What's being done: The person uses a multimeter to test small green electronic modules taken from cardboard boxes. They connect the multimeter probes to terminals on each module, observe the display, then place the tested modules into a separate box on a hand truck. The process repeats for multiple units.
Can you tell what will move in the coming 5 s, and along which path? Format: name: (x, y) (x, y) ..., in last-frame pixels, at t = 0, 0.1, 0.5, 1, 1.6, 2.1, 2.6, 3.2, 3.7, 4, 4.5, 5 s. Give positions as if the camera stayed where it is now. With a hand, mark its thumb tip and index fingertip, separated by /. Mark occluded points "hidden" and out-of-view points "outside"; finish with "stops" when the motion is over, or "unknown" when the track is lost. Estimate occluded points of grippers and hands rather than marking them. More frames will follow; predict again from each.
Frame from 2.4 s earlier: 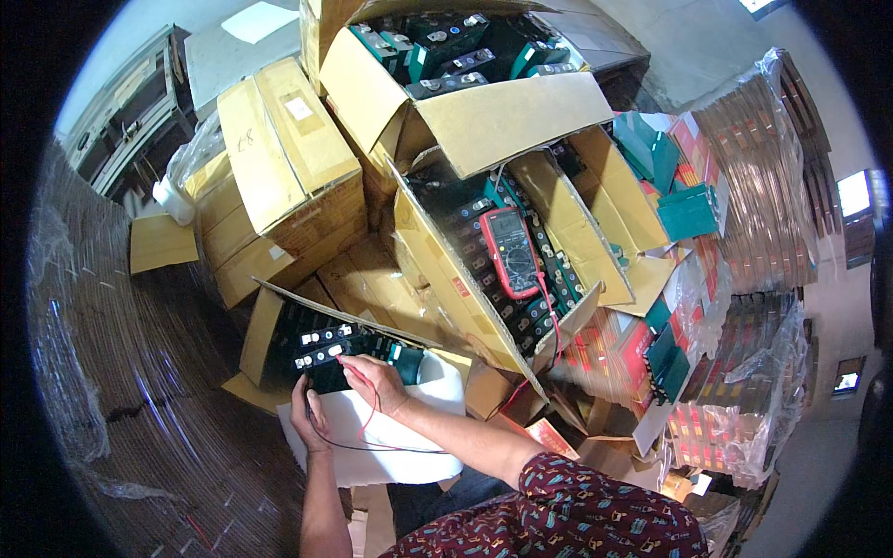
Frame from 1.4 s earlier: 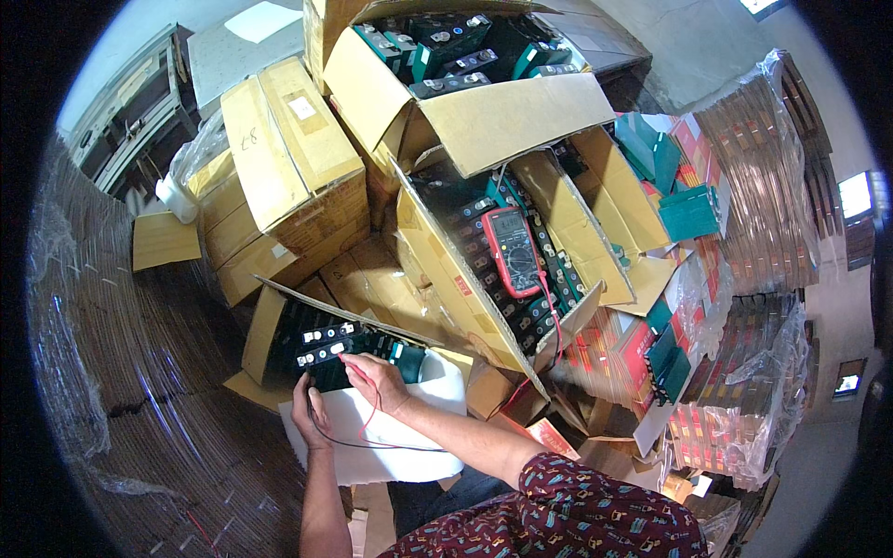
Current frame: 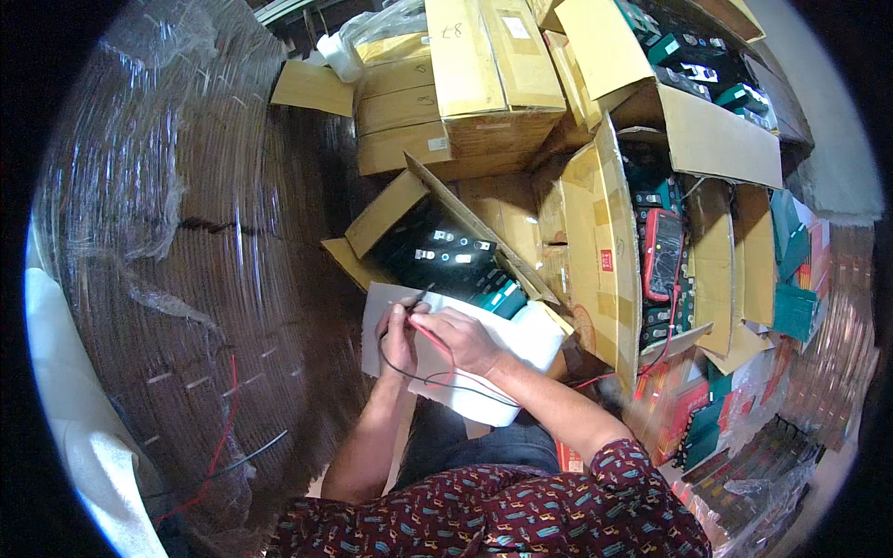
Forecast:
red multimeter probe: (426, 331) (409, 319) (384, 344) (395, 351) (396, 367) (393, 359) (394, 381) (384, 382) (466, 434) (479, 446) (511, 474) (485, 398)
black multimeter probe: (407, 308) (395, 305) (377, 311) (386, 323) (385, 332) (379, 347) (380, 351) (365, 329) (446, 393) (471, 407) (537, 440) (472, 384)
white foam sheet: (460, 357) (460, 357) (460, 357) (460, 357) (460, 357) (460, 357) (460, 357) (456, 385) (531, 383) (545, 386) (573, 423) (546, 379)
green battery module: (444, 261) (444, 261) (433, 262) (442, 262) (501, 85) (547, 52) (528, 53) (535, 51) stops
green battery module: (462, 241) (462, 241) (458, 243) (459, 192) (462, 111) (509, 69) (489, 71) (494, 63) stops
left hand: (396, 305)/(413, 301) (381, 303)/(396, 298) (367, 309)/(378, 309) (381, 323)/(394, 322) (379, 333)/(394, 330) (375, 348)/(390, 344) (381, 349)/(396, 349) (364, 328)/(376, 327) (457, 383)/(467, 379) (523, 396)/(523, 399) (493, 450)/(524, 445) (459, 379)/(465, 371)
right hand: (430, 340)/(420, 319) (437, 321)/(431, 298) (451, 259)/(439, 223) (453, 275)/(455, 249) (521, 94)/(524, 95) (563, 62)/(558, 67) (549, 66)/(551, 76) (458, 342)/(475, 309) (570, 399)/(570, 393) (582, 389)/(580, 368) (671, 434)/(669, 426) (607, 426)/(606, 404)

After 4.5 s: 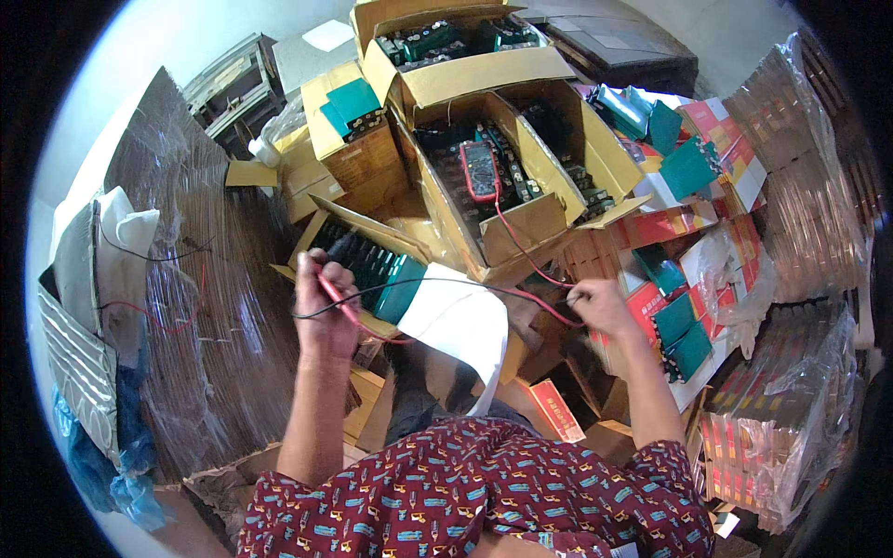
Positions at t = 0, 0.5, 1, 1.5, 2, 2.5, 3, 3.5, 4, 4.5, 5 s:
red multimeter probe: (335, 294) (348, 291) (413, 322) (461, 344) (520, 387) (491, 377) (479, 356) (458, 311) (414, 282) (397, 280) (385, 245)
black multimeter probe: (332, 251) (333, 279) (460, 337) (446, 331) (508, 370) (477, 361) (461, 341) (439, 301) (395, 270) (372, 267) (335, 250)
white foam sheet: (460, 324) (466, 331) (488, 347) stops
green battery module: hidden hidden (396, 290) (396, 290) (404, 297) (415, 289) (401, 279) (378, 264) (365, 241) (344, 220) (344, 220)
left hand: (301, 254)/(322, 253) (318, 270)/(326, 272) (466, 339)/(464, 329) (429, 338)/(445, 313) (404, 305)/(389, 294) (417, 305)/(404, 291) (403, 300)/(391, 296) (362, 271)/(370, 260) (360, 259)/(345, 235) (362, 269)/(362, 257) (345, 239)/(344, 232)
right hand: (574, 302)/(571, 298) (499, 318)/(484, 297) (458, 346)/(458, 339) (444, 342)/(445, 343) (502, 380)/(502, 380) (473, 374)/(476, 373) (459, 354)/(462, 353) (440, 313)/(443, 312) (395, 281)/(399, 282) (389, 266)/(384, 270) (383, 236)/(380, 232)

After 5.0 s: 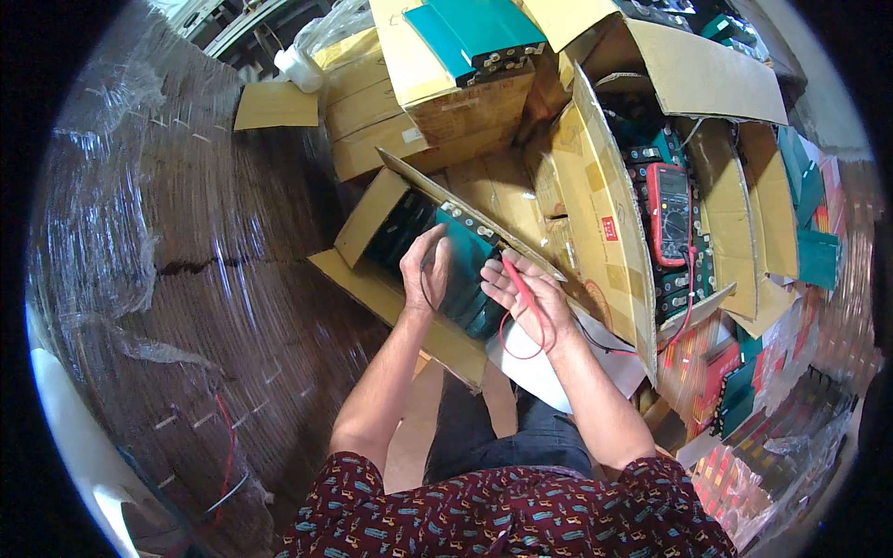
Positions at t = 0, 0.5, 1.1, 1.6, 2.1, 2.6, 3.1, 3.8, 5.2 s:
red multimeter probe: (518, 280) (517, 222) (502, 218) (486, 221) (482, 229) (497, 250) (475, 246) (491, 269) (515, 253)
black multimeter probe: (427, 257) (455, 263) (465, 258) (464, 262) (463, 265) (435, 266) (435, 253) (435, 233) (461, 276)
green battery module: (465, 237) (465, 237) (465, 237) (465, 237) (465, 237) (465, 237) (462, 260) (471, 232) (461, 222)
green battery module: hidden hidden hidden hidden hidden hidden (458, 279) (463, 246) (450, 238)
left hand: (445, 242)/(442, 228) (470, 256)/(467, 242) (474, 256)/(473, 242) (474, 255)/(474, 243) (475, 261)/(476, 245) (443, 253)/(440, 241) (450, 237)/(441, 227) (449, 227)/(447, 209) (474, 270)/(470, 255)
right hand: (519, 270)/(508, 252) (504, 219)/(504, 210) (486, 217)/(486, 209) (474, 223)/(472, 215) (473, 229)/(473, 217) (486, 247)/(485, 246) (469, 259)/(470, 266) (495, 276)/(489, 268) (503, 251)/(506, 240)

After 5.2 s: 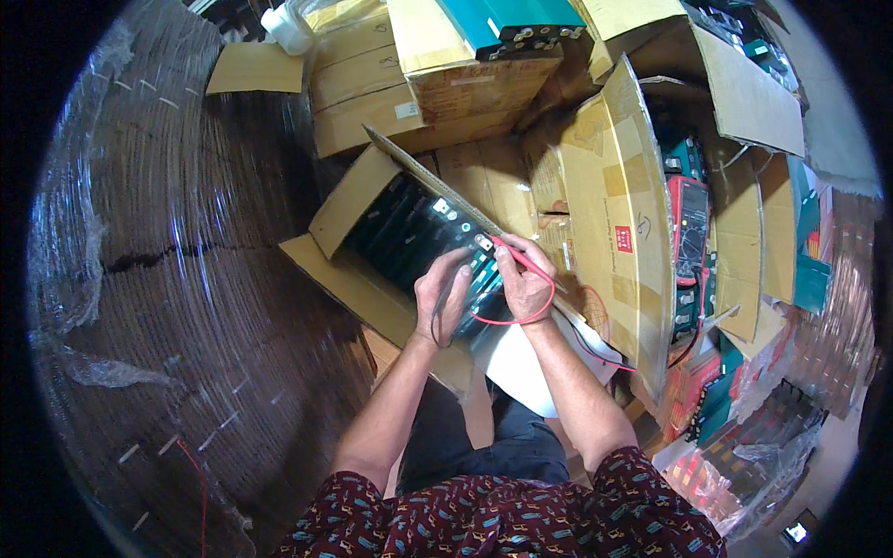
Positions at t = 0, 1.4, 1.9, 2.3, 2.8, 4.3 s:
red multimeter probe: (515, 254) (489, 235) (483, 236) (469, 239) (469, 240) (381, 302)
black multimeter probe: (452, 276) (449, 276) (438, 284) (434, 280) (433, 279) (365, 285)
green battery module: (465, 226) (465, 226) (465, 226) (465, 226) (465, 226) (463, 290)
green battery module: (455, 243) (455, 243) hidden hidden hidden (439, 290)
left hand: (468, 270)/(464, 253) (471, 258)/(472, 250) (466, 258)/(466, 251) (456, 257)/(455, 252) (454, 257)/(454, 252) (356, 266)/(367, 276)
right hand: (502, 251)/(505, 238) (477, 232)/(476, 220) (467, 233)/(467, 221) (457, 238)/(459, 222) (456, 236)/(458, 220) (469, 315)/(473, 304)

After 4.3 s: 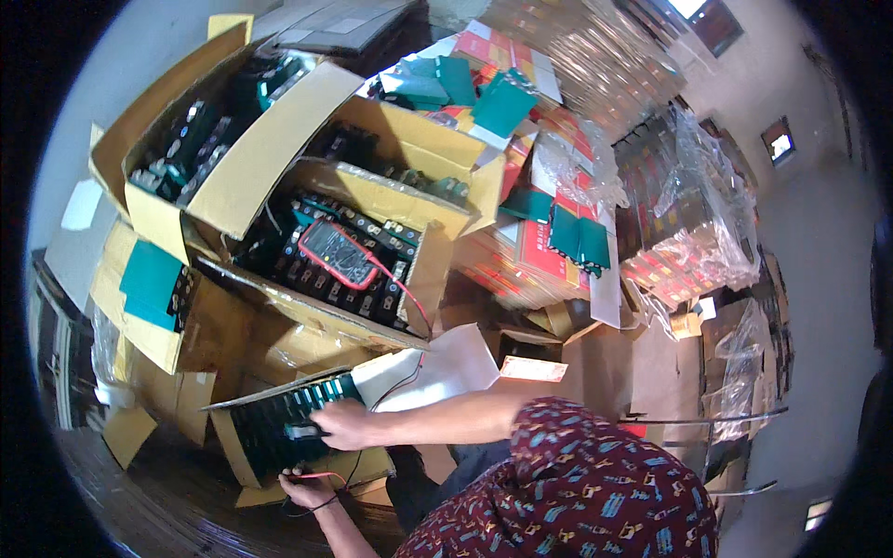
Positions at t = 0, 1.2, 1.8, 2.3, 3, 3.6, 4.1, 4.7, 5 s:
red multimeter probe: (311, 476) hidden hidden hidden (368, 427) hidden hidden hidden hidden
black multimeter probe: (293, 477) hidden hidden hidden (372, 461) (332, 449) hidden hidden hidden
green battery module: (306, 430) (539, 201) (530, 209) stops
green battery module: (306, 441) (527, 217) (516, 226) (516, 223) hidden hidden hidden hidden (520, 223)
left hand: (279, 473)/(288, 472) (362, 406)/(369, 416) (367, 382)/(374, 393) (359, 407)/(366, 417) (368, 437)/(371, 423) (347, 434)/(341, 431) (381, 453)/(375, 446) (504, 338)/(502, 336) (482, 349)/(480, 349)
right hand: (333, 434)/(330, 427) (539, 203)/(540, 205) (540, 223)/(544, 222) (534, 235)/(548, 229) (398, 429)/(397, 419) (419, 448)/(415, 441) (527, 391)/(525, 389) (563, 273)/(558, 276) (533, 220)/(538, 224)

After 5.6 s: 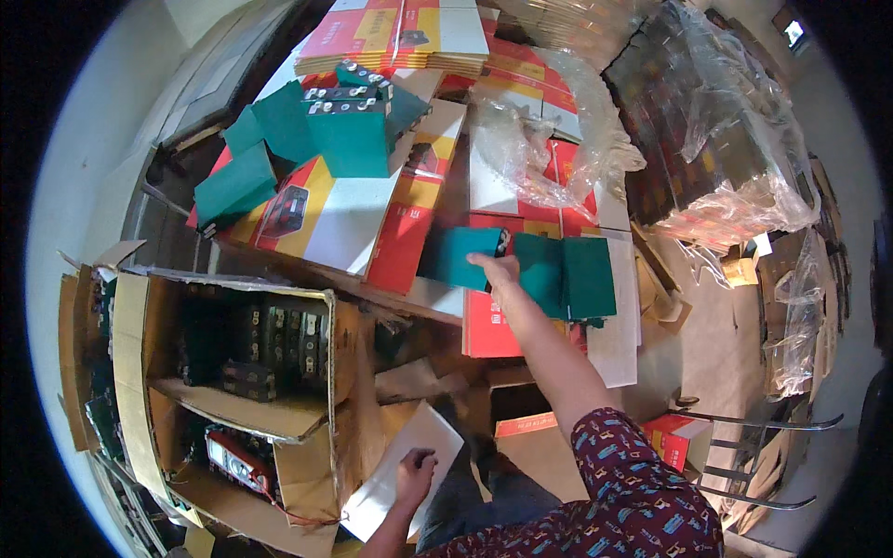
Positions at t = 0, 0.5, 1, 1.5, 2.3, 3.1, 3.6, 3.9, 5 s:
black multimeter probe: hidden hidden hidden hidden hidden (247, 533) hidden hidden (461, 297)
green battery module: (463, 258) (431, 241) (443, 243) (438, 255) stops
green battery module: (476, 272) (447, 237) (461, 240) (459, 253) stops
left hand: (430, 458)/(432, 454) (454, 315)/(428, 284) (444, 310)/(430, 285) (443, 467)/(438, 453) (367, 490)/(352, 491) (224, 523)/(230, 523) (243, 498)/(253, 497) (316, 483)/(309, 489) (468, 285)/(458, 272)
right hand: (469, 255)/(482, 254) (423, 267)/(464, 243) (436, 266)/(455, 245) (493, 236)/(485, 246) (473, 459)/(469, 453) outside/(480, 552) (633, 406)/(636, 400) (620, 399)/(626, 386) (499, 268)/(496, 255)

